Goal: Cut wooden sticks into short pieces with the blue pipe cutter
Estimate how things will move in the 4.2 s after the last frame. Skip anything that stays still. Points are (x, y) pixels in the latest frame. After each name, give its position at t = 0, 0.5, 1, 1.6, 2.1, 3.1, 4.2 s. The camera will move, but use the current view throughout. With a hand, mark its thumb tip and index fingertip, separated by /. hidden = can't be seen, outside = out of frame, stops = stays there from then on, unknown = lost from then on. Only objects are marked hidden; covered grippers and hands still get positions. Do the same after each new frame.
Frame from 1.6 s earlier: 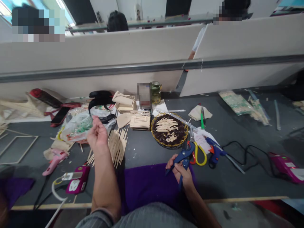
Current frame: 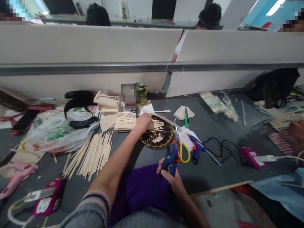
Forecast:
left hand: (150, 120)/(150, 122) (158, 128)/(158, 129) (157, 122)/(156, 124) (161, 129)/(161, 131) (153, 127)/(155, 126) (157, 134)/(156, 135) (158, 132)/(155, 133)

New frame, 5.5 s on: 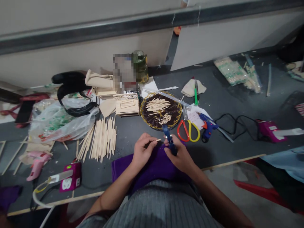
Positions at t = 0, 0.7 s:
blue pipe cutter: (170, 140) (158, 147)
right hand: (166, 147)/(164, 140) (165, 156)/(161, 139)

